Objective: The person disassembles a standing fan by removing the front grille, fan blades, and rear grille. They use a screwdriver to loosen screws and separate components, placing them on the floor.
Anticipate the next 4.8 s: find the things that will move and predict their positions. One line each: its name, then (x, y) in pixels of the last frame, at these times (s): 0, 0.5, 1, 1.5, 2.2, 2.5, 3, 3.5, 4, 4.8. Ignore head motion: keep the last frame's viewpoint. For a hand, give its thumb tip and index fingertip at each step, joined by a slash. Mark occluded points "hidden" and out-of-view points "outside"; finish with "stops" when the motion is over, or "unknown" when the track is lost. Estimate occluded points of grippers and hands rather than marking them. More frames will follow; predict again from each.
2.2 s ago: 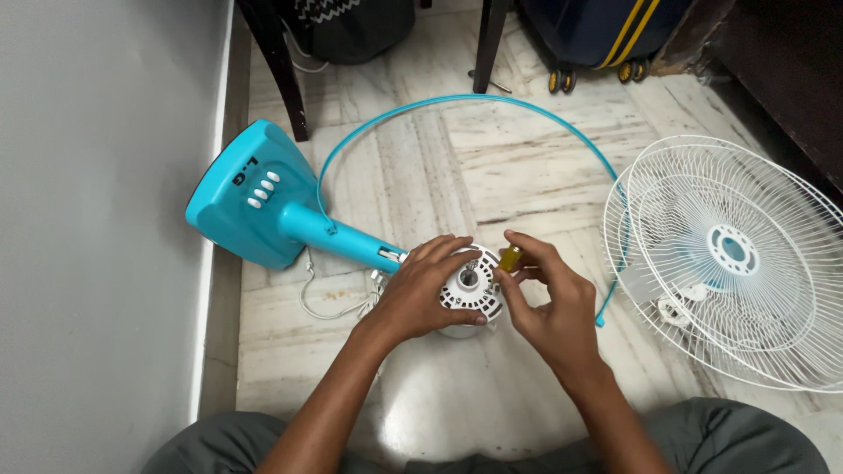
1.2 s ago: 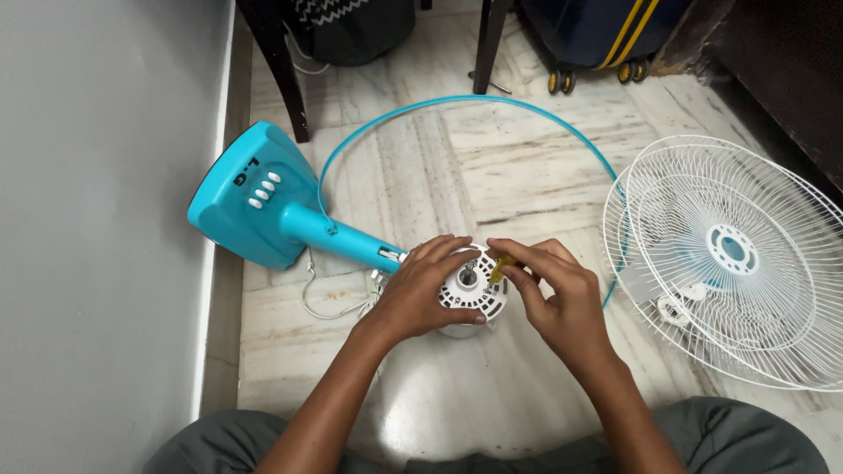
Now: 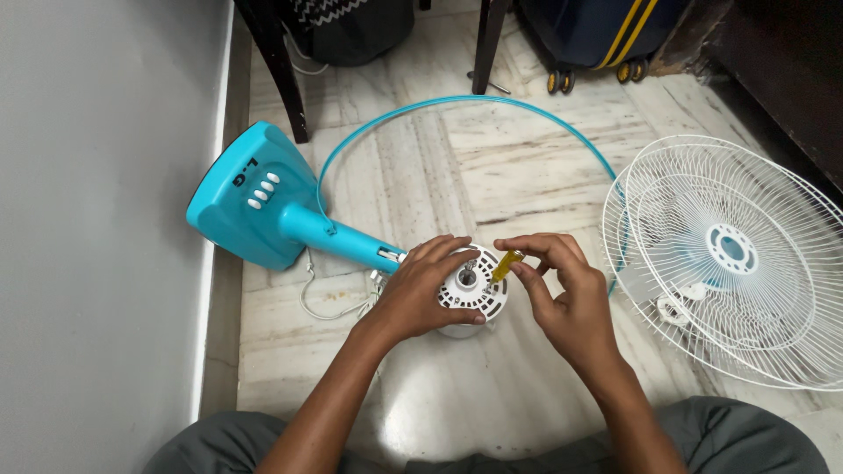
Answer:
right hand: (514, 265)/(506, 243) (499, 272)/(515, 248) (510, 272)/(508, 245) (494, 279)/(503, 243) (507, 270)/(515, 251) (504, 269)/(495, 243) (488, 280)/(503, 263) (499, 272)/(504, 253) (513, 268)/(537, 258) (489, 284)/(514, 262)

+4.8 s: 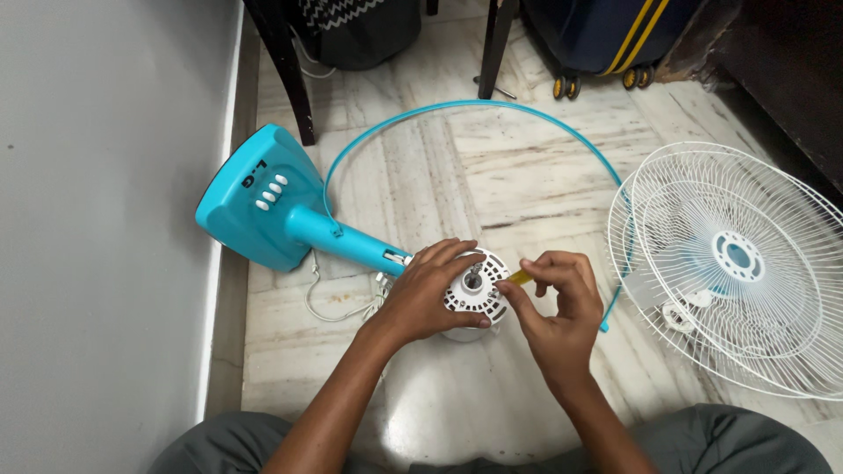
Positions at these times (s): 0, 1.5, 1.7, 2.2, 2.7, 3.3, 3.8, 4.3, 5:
right hand: (495, 286)/(520, 264) (513, 276)/(506, 244) (502, 281)/(501, 248) (507, 277)/(524, 256) (505, 282)/(526, 256) (519, 277)/(529, 253) (509, 279)/(532, 267) (512, 285)/(508, 250) (518, 276)/(529, 254)

